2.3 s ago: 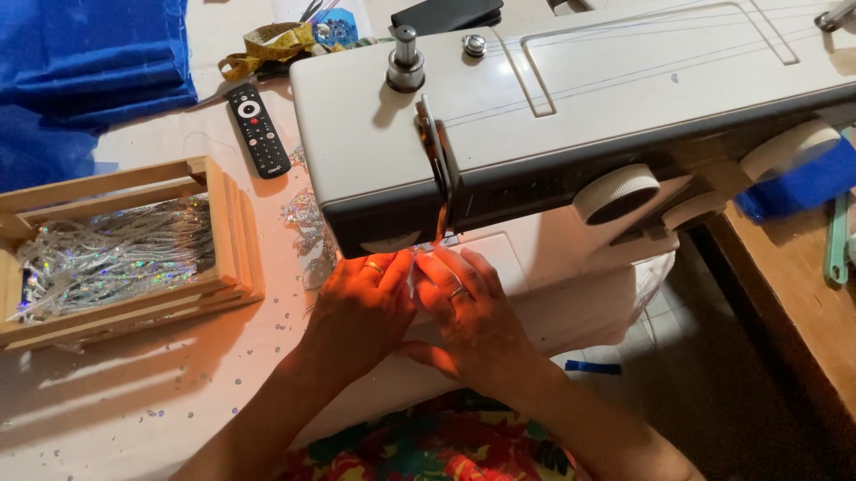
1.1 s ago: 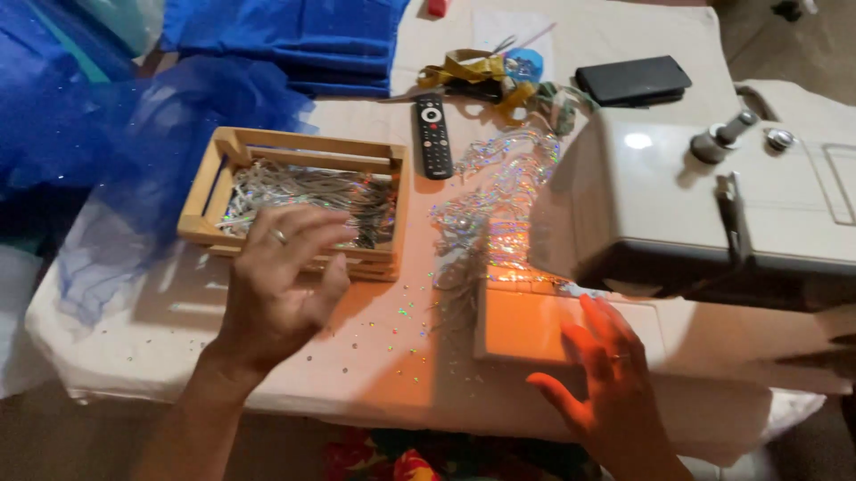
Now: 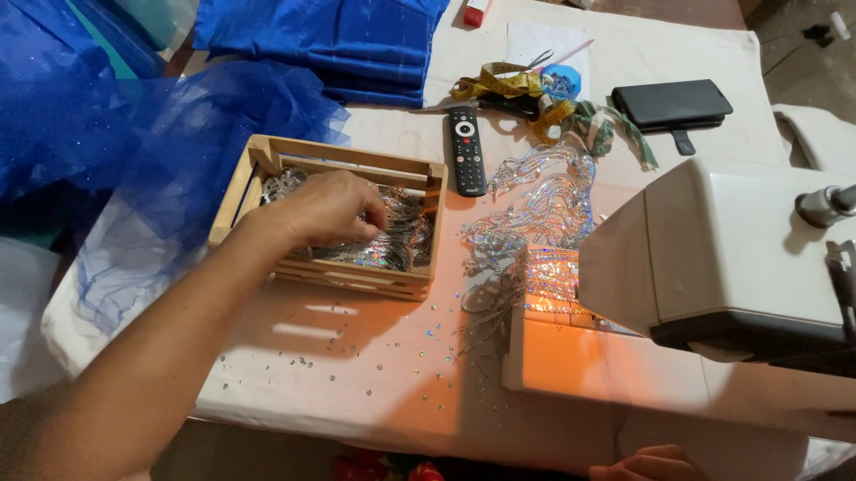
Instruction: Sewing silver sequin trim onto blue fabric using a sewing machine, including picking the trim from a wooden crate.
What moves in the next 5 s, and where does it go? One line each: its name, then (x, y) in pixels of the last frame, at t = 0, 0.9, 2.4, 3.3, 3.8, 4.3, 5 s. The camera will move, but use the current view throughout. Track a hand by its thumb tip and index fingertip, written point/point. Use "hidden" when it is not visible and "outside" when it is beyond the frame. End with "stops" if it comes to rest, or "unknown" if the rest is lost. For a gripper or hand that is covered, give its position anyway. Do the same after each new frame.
silver sequin strand: hidden (384, 215) (485, 428) (487, 437) (475, 439) (456, 429) (489, 434)
left hand: (372, 231)/(380, 231) (378, 219)/(379, 221) (463, 455)/(464, 467) (487, 453)/(497, 434) (503, 444)/(504, 440) (490, 435)/(489, 437) (494, 437)/(497, 437)
right hand: (617, 479)/(612, 442) outside/(589, 455) (527, 454)/(543, 424) (523, 439)/(572, 430) (524, 444)/(574, 434) (536, 440)/(583, 435) (520, 445)/(572, 458)

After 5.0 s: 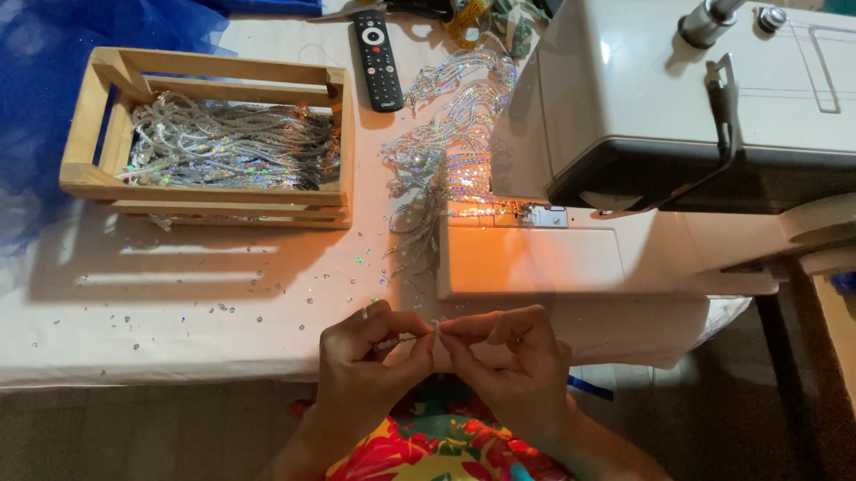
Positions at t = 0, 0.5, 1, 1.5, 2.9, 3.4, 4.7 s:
silver sequin strand: (417, 335) (419, 340) (416, 341) (418, 342) (440, 347) (437, 357) (443, 351)
left hand: (425, 339)/(427, 337) (428, 345)/(431, 344) (425, 347)/(430, 344) (430, 347)/(433, 345) (427, 352)/(432, 334) (431, 369)/(427, 369) (444, 391)/(438, 369)

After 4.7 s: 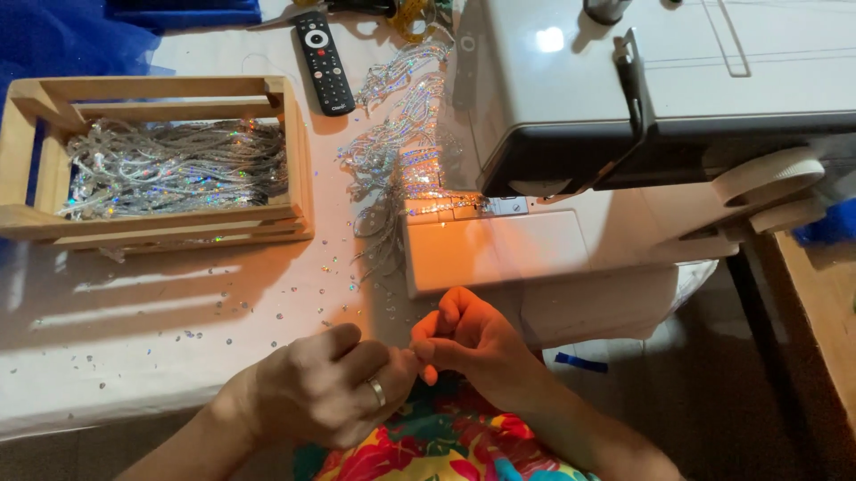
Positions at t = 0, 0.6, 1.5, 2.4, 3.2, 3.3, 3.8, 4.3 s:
silver sequin strand: (411, 349) (497, 201) (510, 203) (515, 205) (513, 207) (513, 206) hidden hidden
silver sequin fringe trim: (399, 150) (399, 150) (399, 150) (399, 150) (402, 163) (402, 158) (405, 142) (412, 138)
left hand: (409, 390)/(405, 367) (497, 219)/(473, 229) (499, 195)/(489, 205) (493, 194)/(478, 221) (493, 224)/(481, 242) (492, 226)/(480, 238) (486, 226)/(484, 224) (486, 222)/(478, 227)
right hand: (421, 347)/(455, 328) (530, 250)/(537, 228) (517, 248)/(540, 240) (516, 246)/(535, 247) (509, 249)/(527, 250) (508, 248)/(522, 244) (502, 251)/(509, 234) (496, 259)/(502, 243)

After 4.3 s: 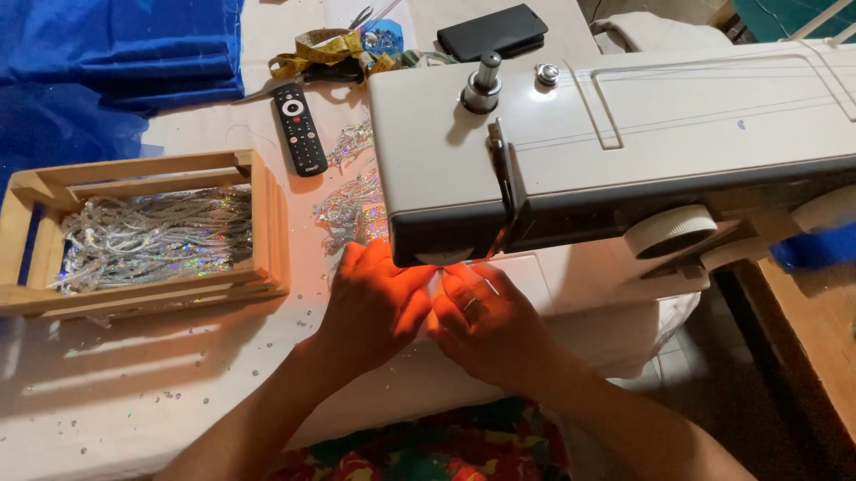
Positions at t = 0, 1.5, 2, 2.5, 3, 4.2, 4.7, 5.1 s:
left hand: (422, 285)/(418, 289) (343, 325)/(326, 320) (127, 297)/(122, 287) (81, 239)/(111, 230) (111, 256)/(124, 250) (82, 207)/(91, 212) (208, 234)/(208, 229) (234, 235)/(223, 232)
right hand: (432, 322)/(438, 305) (419, 340)/(435, 310) (440, 336)/(454, 304) (437, 342)/(450, 318) (443, 355)/(450, 334) (479, 407)/(480, 377) (492, 424)/(485, 390) (507, 436)/(492, 392)

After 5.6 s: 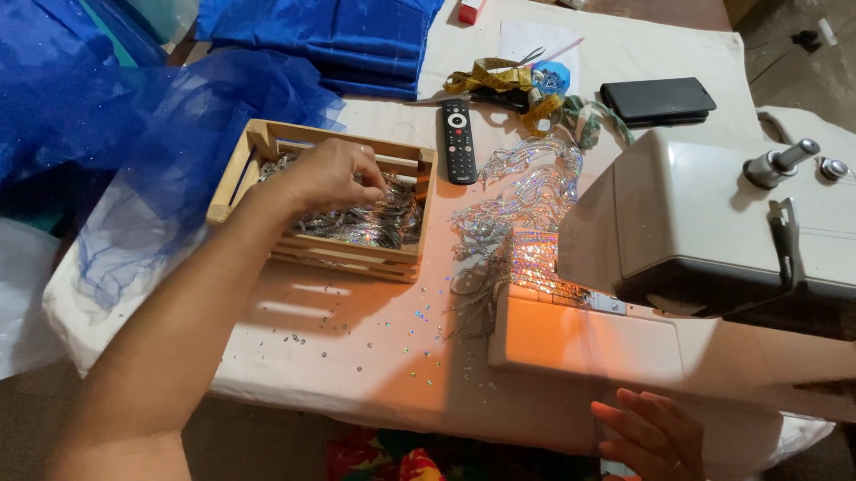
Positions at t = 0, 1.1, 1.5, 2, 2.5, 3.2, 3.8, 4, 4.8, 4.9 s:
silver sequin strand: (384, 198) (465, 341) (509, 420) (514, 419) (498, 412) (489, 412) (505, 416) (503, 416) (517, 424) (518, 424)
right hand: outside/(605, 444) outside (535, 463)/(552, 430) (545, 415)/(572, 405) (534, 416)/(581, 408) (539, 421)/(584, 414) (533, 425)/(579, 432) (531, 425)/(578, 432) (533, 437)/(583, 435) (531, 436)/(581, 436)

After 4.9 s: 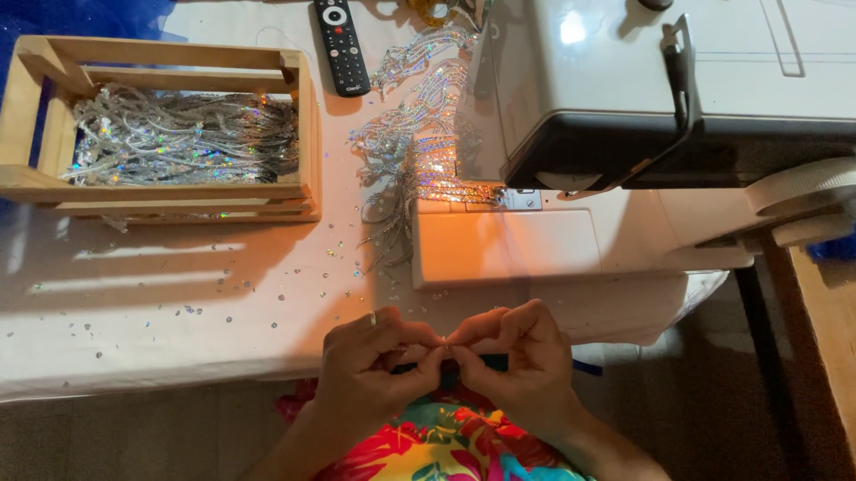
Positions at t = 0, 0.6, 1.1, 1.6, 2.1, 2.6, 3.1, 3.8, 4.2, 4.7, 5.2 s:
silver sequin strand: (441, 346) (439, 373) (436, 373) (440, 365) (438, 363) (453, 335) (512, 210) (517, 209) stops
left hand: (437, 351)/(434, 347) (427, 390)/(427, 387) (408, 405)/(431, 375) (430, 373)/(430, 366) (425, 379)/(431, 367) (450, 336)/(441, 333) (497, 212)/(494, 217) (514, 197)/(495, 208) (511, 191)/(488, 208) (519, 190)/(486, 213) (503, 207)/(490, 227)
right hand: (456, 354)/(505, 343) (447, 371)/(479, 340) (444, 368)/(474, 339) (447, 359)/(476, 333) (446, 358)/(475, 333) (461, 343)/(489, 326) (533, 267)/(562, 264) (529, 249)/(559, 250) (527, 238)/(553, 247) (524, 240)/(544, 247) (522, 253)/(536, 247)

